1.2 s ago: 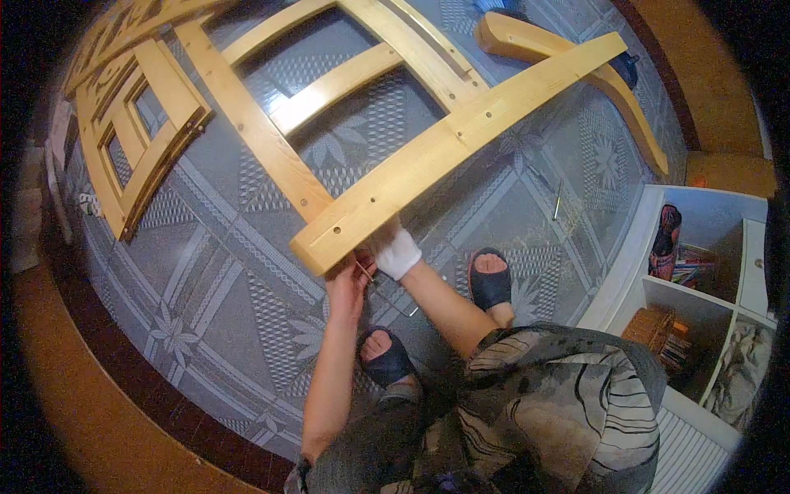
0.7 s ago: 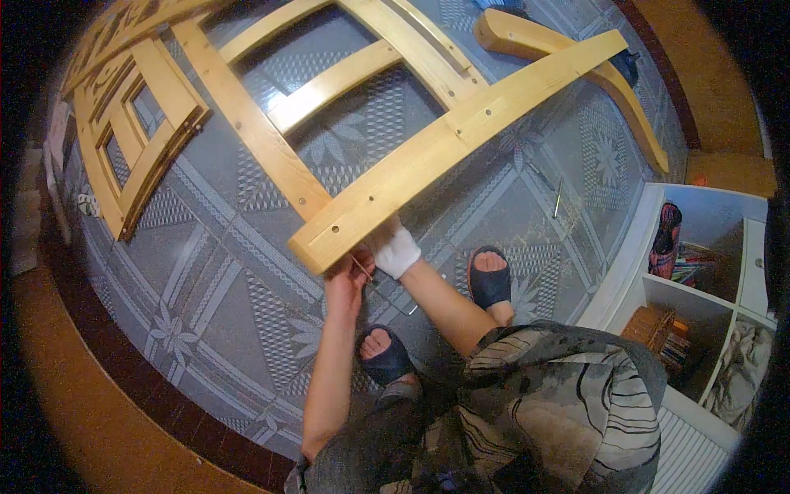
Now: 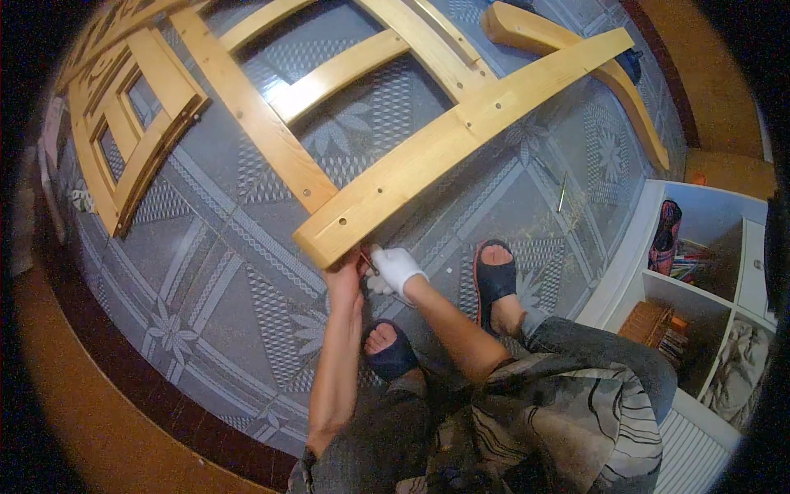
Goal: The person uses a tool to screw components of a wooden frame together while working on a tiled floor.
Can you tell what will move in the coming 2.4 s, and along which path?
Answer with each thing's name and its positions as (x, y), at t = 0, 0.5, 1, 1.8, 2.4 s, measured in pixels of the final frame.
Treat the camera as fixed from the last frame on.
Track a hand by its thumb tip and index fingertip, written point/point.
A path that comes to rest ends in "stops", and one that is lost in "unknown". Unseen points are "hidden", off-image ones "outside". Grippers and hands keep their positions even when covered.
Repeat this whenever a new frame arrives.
long metal bolts: (368, 261) (368, 261) (373, 259) (369, 256) (456, 228)
left hand: (358, 246)/(354, 239) (364, 244)/(350, 237) (363, 237)/(355, 233) (358, 245)/(353, 240) (406, 284)/(398, 269)
right hand: (373, 246)/(381, 259) (370, 263)/(376, 268) (375, 260)/(374, 267) (374, 266)/(380, 265) (489, 242)/(488, 236)

